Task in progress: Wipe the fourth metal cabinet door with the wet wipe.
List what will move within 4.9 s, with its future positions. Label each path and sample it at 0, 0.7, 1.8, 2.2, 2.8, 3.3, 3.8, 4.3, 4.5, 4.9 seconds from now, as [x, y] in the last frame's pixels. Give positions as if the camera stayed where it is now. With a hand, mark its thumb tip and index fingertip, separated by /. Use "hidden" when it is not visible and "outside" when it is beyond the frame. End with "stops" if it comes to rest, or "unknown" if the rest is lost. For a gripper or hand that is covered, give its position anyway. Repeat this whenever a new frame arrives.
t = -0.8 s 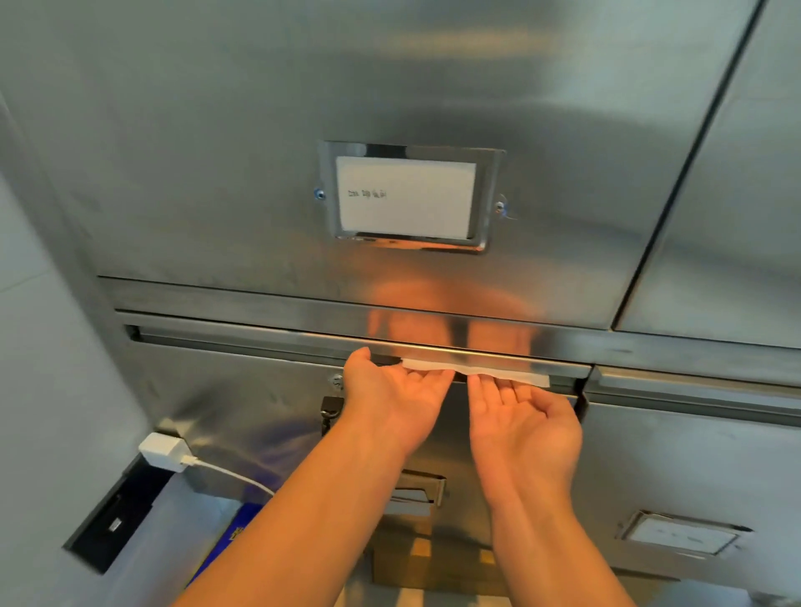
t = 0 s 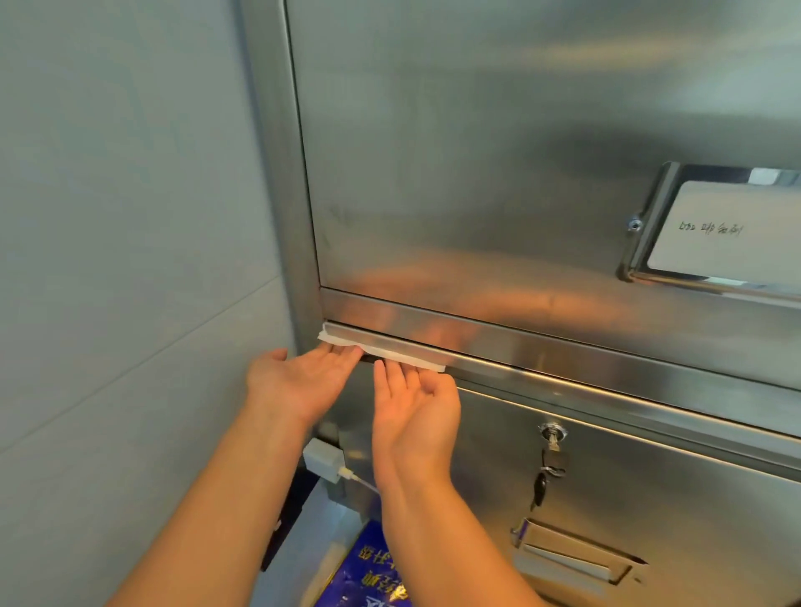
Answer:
white wet wipe: [379, 352] [596, 412] [682, 434] [469, 377] [383, 353] [537, 395] outside outside outside outside
left hand: [300, 334]/[356, 324] [489, 387]/[529, 371] [561, 397]/[594, 393] [384, 351]/[432, 348] [315, 339]/[355, 326] [446, 375]/[484, 361] [710, 431]/[733, 419] [745, 446]/[757, 440] [739, 444]/[738, 437] [730, 453]/[750, 450]
right hand: [410, 371]/[402, 332] [654, 441]/[666, 406] [769, 474]/[742, 422] [508, 401]/[501, 365] [422, 381]/[412, 343] [593, 427]/[587, 387] outside outside outside outside

